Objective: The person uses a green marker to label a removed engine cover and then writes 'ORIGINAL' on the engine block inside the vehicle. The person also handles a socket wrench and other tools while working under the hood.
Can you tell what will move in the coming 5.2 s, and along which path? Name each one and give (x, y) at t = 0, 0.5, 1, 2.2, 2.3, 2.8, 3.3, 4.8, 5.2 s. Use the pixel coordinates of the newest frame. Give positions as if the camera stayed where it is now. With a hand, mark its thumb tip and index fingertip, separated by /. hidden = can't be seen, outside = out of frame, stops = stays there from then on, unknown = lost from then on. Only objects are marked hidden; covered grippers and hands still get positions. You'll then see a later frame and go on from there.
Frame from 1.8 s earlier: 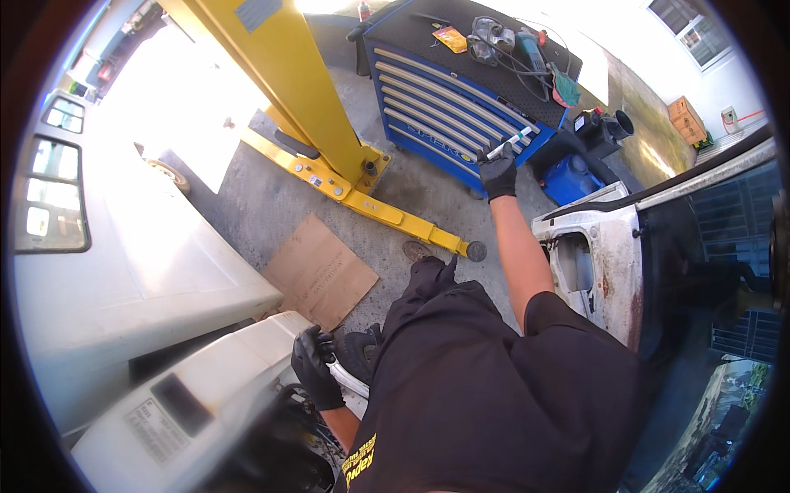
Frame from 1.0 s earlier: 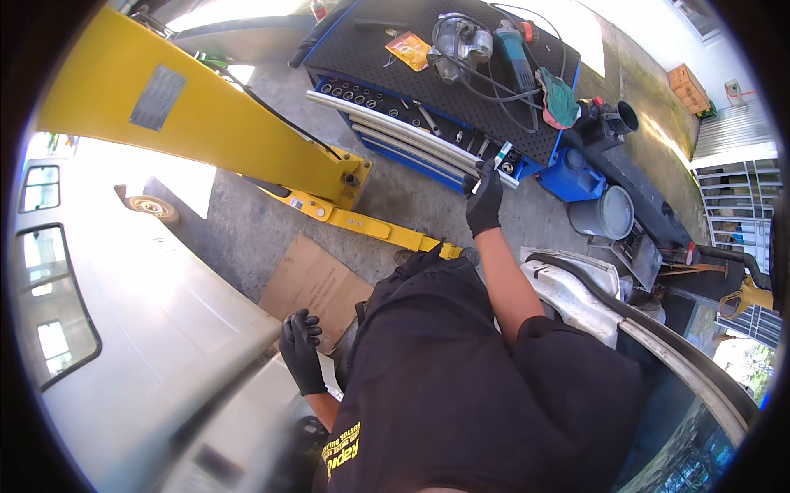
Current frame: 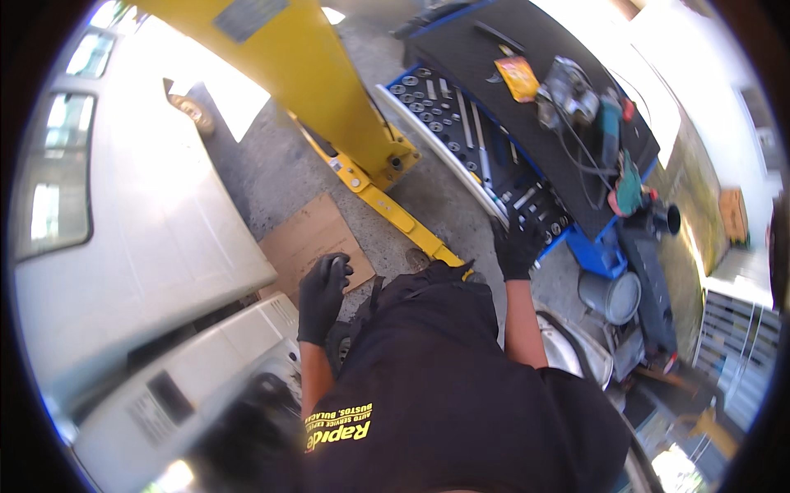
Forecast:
green and white marker: (496, 202) hidden hidden hidden hidden (304, 433) hidden hidden hidden
black timing belt cover: hidden (383, 446) (383, 446) (383, 446) (383, 446) (384, 448) (343, 465) (240, 448) (241, 440)
left hand: (342, 260)/(348, 259) (351, 315)/(345, 263) (215, 398)/(206, 376) (336, 450)/(340, 451) (337, 447)/(341, 448) (345, 448)/(348, 449) outside (292, 484)/(290, 476) (295, 473)/(290, 466)
right hand: (494, 219)/(513, 204) (443, 187)/(450, 177) (292, 308)/(287, 305) (298, 414)/(293, 414) (298, 414)/(294, 413) (296, 427)/(291, 426) (293, 460)/(278, 460) (226, 458)/(223, 453) (211, 442)/(207, 433)

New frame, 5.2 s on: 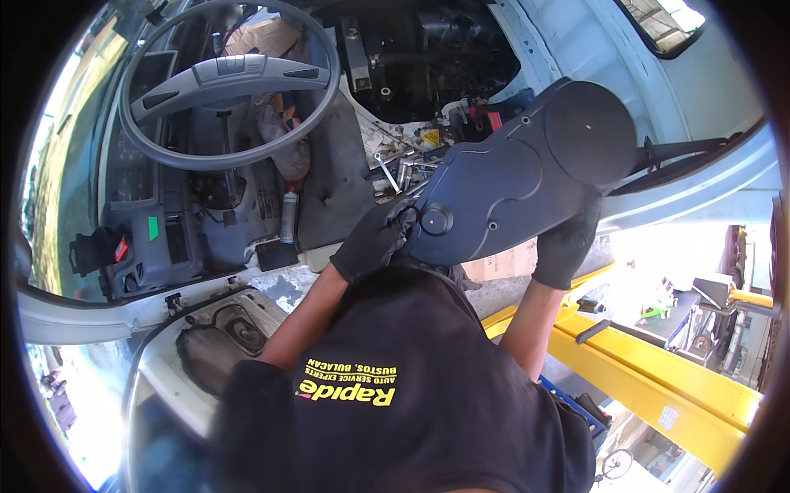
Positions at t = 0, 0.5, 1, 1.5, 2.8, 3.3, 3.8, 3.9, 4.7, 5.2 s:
black timing belt cover: (518, 173) (541, 75) outside (425, 1) (399, 27) (396, 38) (402, 32) (411, 31) (413, 47) (408, 45)
left hand: (411, 215)/(418, 203) (400, 101)/(399, 91) (390, 104)/(387, 102) (384, 111)/(380, 106) (388, 108)/(383, 103) (385, 112)/(381, 107) (385, 109)/(380, 105) (384, 110)/(380, 107) (384, 113)/(380, 108) (387, 107)/(382, 103)
right hand: (599, 199)/(591, 171) (608, 129)/(610, 112) (480, 13)/(491, 11) (426, 17)/(439, 8) (393, 15)/(405, 18) (390, 34)/(395, 31) (404, 18)/(408, 11) (415, 16)/(418, 5) (422, 18)/(428, 14) (413, 22)/(417, 15)

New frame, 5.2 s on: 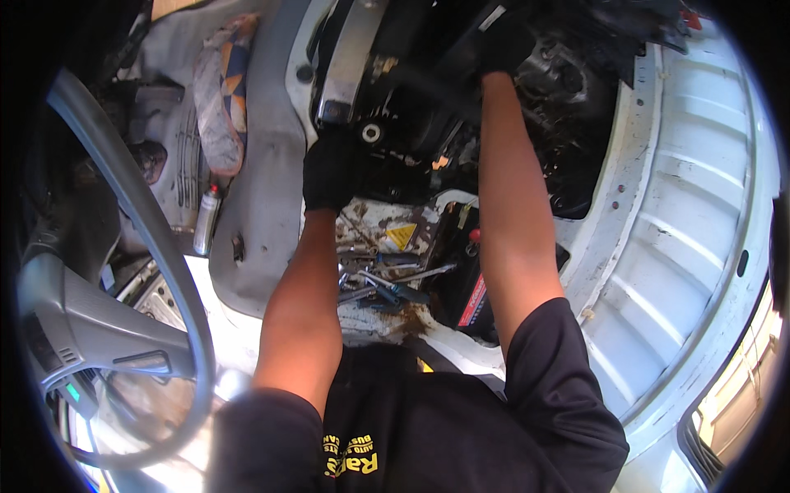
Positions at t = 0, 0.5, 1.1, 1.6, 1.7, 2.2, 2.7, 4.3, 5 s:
black timing belt cover: (459, 57) (437, 48) hidden hidden hidden (454, 68) (444, 83) (447, 83) (452, 87)
left hand: (361, 153)/(359, 142) (359, 153)/(354, 146) (359, 158)/(356, 141) (363, 158)/(357, 144) (364, 159)/(359, 144) (408, 125)/(394, 104) (397, 122)/(404, 112) (399, 130)/(407, 122) (392, 140)/(410, 133)
right hand: (497, 18)/(512, 11) (470, 11)/outside unknown

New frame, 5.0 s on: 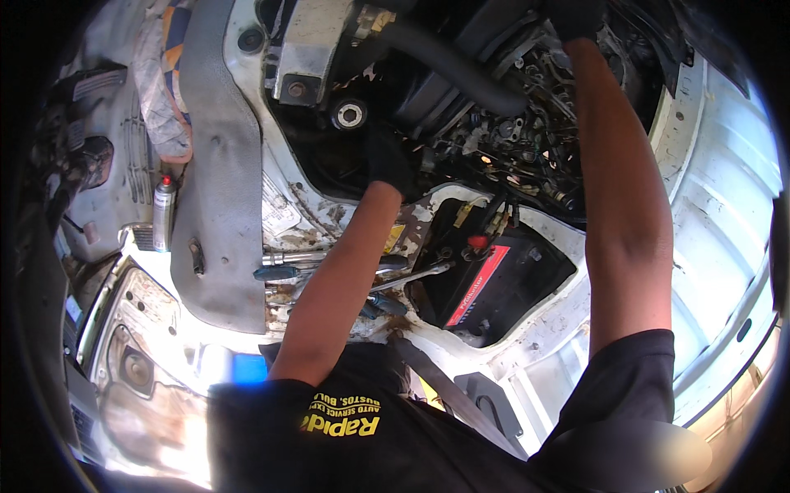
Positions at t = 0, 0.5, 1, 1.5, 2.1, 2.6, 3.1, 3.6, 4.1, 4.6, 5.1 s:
black timing belt cover: (459, 52) (463, 52) (478, 53) (470, 63) (456, 86) hidden hidden hidden hidden hidden hidden
ratchet with blue and black grip: (378, 299) (378, 299) (378, 299) (378, 299) (378, 299) (378, 299) (378, 299) (378, 299) (382, 307) (376, 265) (375, 253)
dark-handled socket wrench: (358, 263) (358, 263) (358, 263) (358, 263) (358, 263) (358, 263) (358, 263) (358, 263) (373, 265) (367, 238) (365, 238)
left hand: (377, 114)/(400, 105) (382, 121)/(403, 116) (404, 125)/(396, 113) (406, 126)/(404, 100) (412, 125)/(411, 102) (398, 136)/(396, 113) (269, 241)/(273, 223) (330, 284)/(329, 254) (345, 290)/(372, 282) (349, 256)/(349, 236) (334, 251)/(335, 233)

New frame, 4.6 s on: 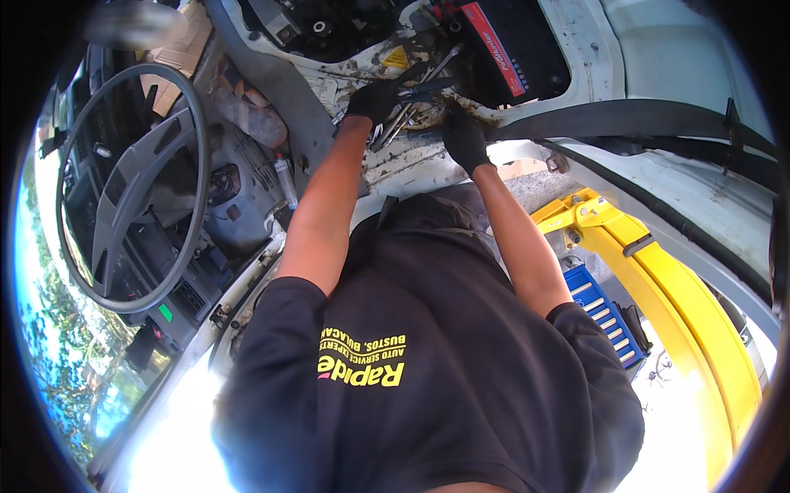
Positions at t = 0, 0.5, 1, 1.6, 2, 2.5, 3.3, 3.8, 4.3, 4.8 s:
ratchet with blue and black grip: (417, 90) (409, 82) (397, 87) stops
long silver bolt: hidden hidden hidden hidden (440, 84) (439, 119) (384, 234) (386, 232) (378, 227) (371, 221)
left hand: (396, 98)/(391, 89) (384, 101)/(379, 93) (371, 125)/(368, 109) (324, 208)/(321, 199) (314, 224)/(313, 214) (331, 186)/(335, 170) (364, 222)/(374, 202) (365, 220)/(373, 201) (353, 221)/(360, 198) (348, 214)/(351, 198)
right hand: (441, 120)/(445, 109) (421, 129)/(420, 124) (431, 105)/(423, 92) (435, 93)/(430, 90) (435, 88)/(433, 87) (435, 130)/(432, 128) (390, 235)/(379, 223) stops

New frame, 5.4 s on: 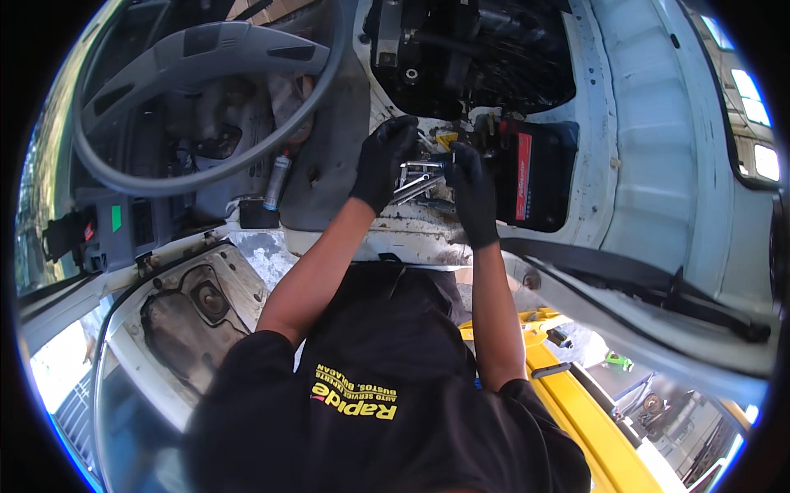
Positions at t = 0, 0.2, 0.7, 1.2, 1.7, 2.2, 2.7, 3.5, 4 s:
long silver bolt: (423, 139) (443, 103) hidden hidden hidden hidden hidden hidden hidden
left hand: (416, 132)/(417, 123) (432, 101)/(432, 95) (450, 75)/(438, 68) (442, 70)/(433, 57) (445, 62)/(442, 59) stops
right hand: (454, 168)/(457, 145) (457, 129)/(458, 118) (446, 120)/(448, 116) stops

